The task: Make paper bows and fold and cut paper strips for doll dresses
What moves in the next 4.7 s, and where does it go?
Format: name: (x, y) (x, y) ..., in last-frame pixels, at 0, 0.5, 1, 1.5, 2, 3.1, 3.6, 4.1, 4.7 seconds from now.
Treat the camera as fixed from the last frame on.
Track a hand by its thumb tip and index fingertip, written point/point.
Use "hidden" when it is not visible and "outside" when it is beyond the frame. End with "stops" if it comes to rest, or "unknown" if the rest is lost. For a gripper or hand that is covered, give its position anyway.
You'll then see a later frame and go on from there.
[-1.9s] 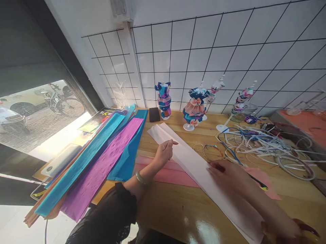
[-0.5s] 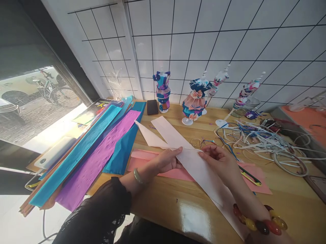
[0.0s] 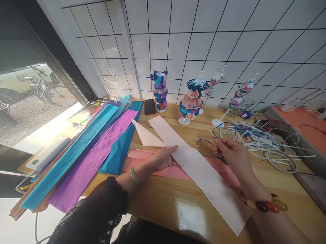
wide peach paper strip: (186, 157) (188, 158) (194, 165) (193, 172) (192, 171) (219, 150) (209, 158) (183, 164) (172, 164)
narrow peach paper sliver: (216, 137) hidden hidden hidden hidden (180, 160) stops
left hand: (177, 146)/(185, 149) (179, 150)/(182, 144) (172, 143)/(175, 138) (165, 137)/(167, 133) (165, 138)/(165, 132) unknown
right hand: (214, 142)/(213, 141) (199, 160)/(198, 166) (215, 178)/(213, 183) (215, 194)/(215, 197) (224, 180)/(222, 178) (250, 174)/(244, 165) (243, 188)/(236, 170) (217, 198)/(211, 200) (205, 201)/(207, 210)

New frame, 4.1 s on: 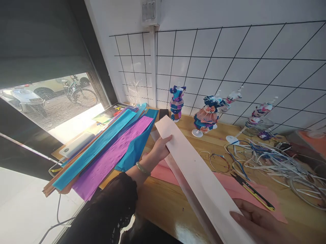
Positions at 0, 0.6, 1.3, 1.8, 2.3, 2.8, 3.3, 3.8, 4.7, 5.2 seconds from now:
wide peach paper strip: (196, 173) (184, 172) (183, 174) (181, 172) (177, 171) (179, 159) (164, 145) (140, 136) (136, 140) (136, 140)
thin translucent pale paper strip: (187, 193) (187, 193) (187, 193) (187, 193) (187, 193) (187, 193) (187, 193) (184, 180) (195, 175) (200, 178)
left hand: (174, 136)/(173, 132) (163, 134)/(161, 130) (155, 128)/(158, 128) (149, 127)/(151, 126) unknown
right hand: (231, 212)/(224, 215) (217, 215)/(219, 227) (211, 211)/(198, 204) (215, 207)/(203, 200) (222, 196)/(208, 190) (211, 191)/(203, 175) (193, 188)/(187, 173) (200, 190)/(198, 193) (221, 190)/(214, 187) (225, 199)/(220, 201)

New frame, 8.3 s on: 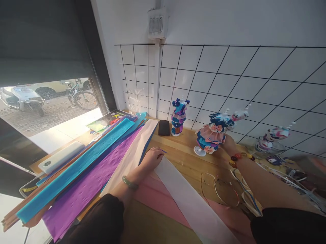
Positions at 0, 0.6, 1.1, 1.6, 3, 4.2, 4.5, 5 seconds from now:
thin translucent pale paper strip: (188, 202) (188, 202) (188, 202) (188, 202) (188, 202) (188, 202) (191, 222) (204, 234)
small mannequin with white patterned dress: (232, 120) (215, 130) (190, 145) (179, 131) (166, 124) (169, 126) (172, 128) (176, 132)
mannequin with peach and blue ruffled dress: (212, 134) (212, 134) (212, 134) (212, 134) (210, 127) (207, 122) stops
left hand: (162, 155)/(166, 156) (162, 155)/(165, 153) (177, 179)/(178, 161) (173, 166)/(172, 157) (169, 159)/(166, 151) (169, 160)/(167, 153) stops

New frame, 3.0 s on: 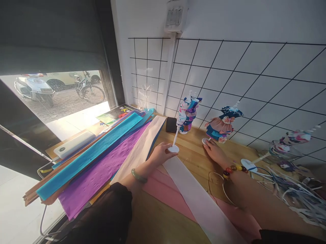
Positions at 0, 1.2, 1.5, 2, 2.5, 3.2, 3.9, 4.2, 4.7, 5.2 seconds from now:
thin translucent pale paper strip: (196, 197) (196, 197) (206, 212) (217, 226) (228, 220) (225, 210) (225, 210) (225, 218) (225, 226) (226, 219)
small mannequin with white patterned dress: (181, 119) (184, 121) (188, 123) (193, 128) (203, 134) (187, 132) (188, 137) (192, 142) (200, 151) (202, 148)
left hand: (178, 154)/(175, 147) (178, 156)/(175, 149) (178, 156)/(176, 150) (177, 157)/(176, 149) (177, 159)/(175, 151) (176, 158)/(176, 151) (176, 157)/(176, 156) (180, 156)/(183, 151) (184, 159)/(184, 159) (187, 162)/(186, 161)
right hand: (205, 146)/(204, 141) (207, 150)/(203, 148) (220, 192)/(211, 184) (220, 214)/(211, 195) (229, 198)/(212, 187) (236, 200)/(212, 183) (219, 194)/(208, 183) (219, 199)/(210, 199) (218, 203)/(206, 196) (215, 202)/(203, 191)

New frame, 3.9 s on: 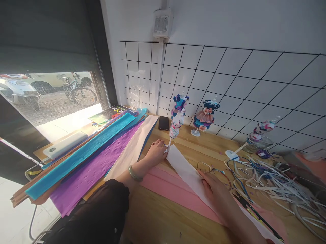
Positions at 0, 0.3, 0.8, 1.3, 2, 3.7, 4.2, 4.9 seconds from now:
thin translucent pale paper strip: (209, 191) (209, 197) (209, 204) (210, 200) (229, 218) stops
small mannequin with white patterned dress: (175, 128) (176, 129) (184, 132) (183, 129) (187, 132) (180, 131) (181, 132) (192, 134)
black and yellow utility knife: (257, 214) (257, 214) (257, 214) (257, 214) (257, 214) hidden (237, 183) (239, 184)
narrow peach paper sliver: hidden hidden hidden hidden hidden hidden (232, 183) (223, 182)
left hand: (168, 152)/(168, 151) (171, 150)/(174, 146) (174, 152)/(175, 153) (177, 154)/(177, 154) (180, 157)/(180, 155) (178, 155)/(176, 152) (179, 155)/(177, 153) (191, 168)/(187, 164)
right hand: (206, 181)/(197, 173) (206, 185)/(199, 186) (205, 188)/(195, 184) (203, 187)/(193, 180) (214, 181)/(214, 185) unknown

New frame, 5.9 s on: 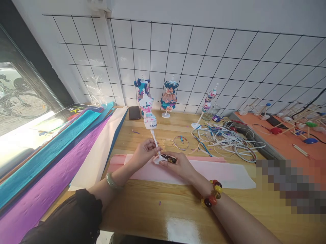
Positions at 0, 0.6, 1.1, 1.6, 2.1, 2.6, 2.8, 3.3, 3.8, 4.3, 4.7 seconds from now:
small mannequin with white patterned dress: (149, 119) (151, 125) (166, 136) (168, 143) (152, 130) (151, 129) (150, 129) (144, 127) (145, 127) (146, 127) (152, 129)
black and yellow utility knife: (169, 159) (169, 166) (182, 147) (180, 148) (175, 151) (172, 154) (170, 153) (191, 142) (210, 137) (220, 133) (171, 155)
narrow peach paper sliver: (163, 158) (168, 153) (171, 149) (169, 154) hidden hidden hidden hidden (202, 147) hidden hidden
left hand: (162, 148)/(158, 146) (153, 140)/(158, 141) (164, 153)/(165, 160) (167, 157)/(167, 161) (153, 141)/(156, 142) (160, 150)/(156, 141) (159, 149)/(156, 140) (155, 144)/(152, 138) (156, 144)/(152, 138) (157, 144)/(153, 139) (160, 148)/(158, 142)
right hand: (161, 163)/(158, 156) (159, 170)/(154, 168) (173, 147)/(172, 145) (170, 149)/(174, 152) (168, 151)/(167, 148) (169, 154)/(170, 145) (172, 155)/(172, 143) (192, 145)/(191, 137) (201, 132)/(198, 135) (204, 132)/(204, 136) (164, 159)/(168, 165)

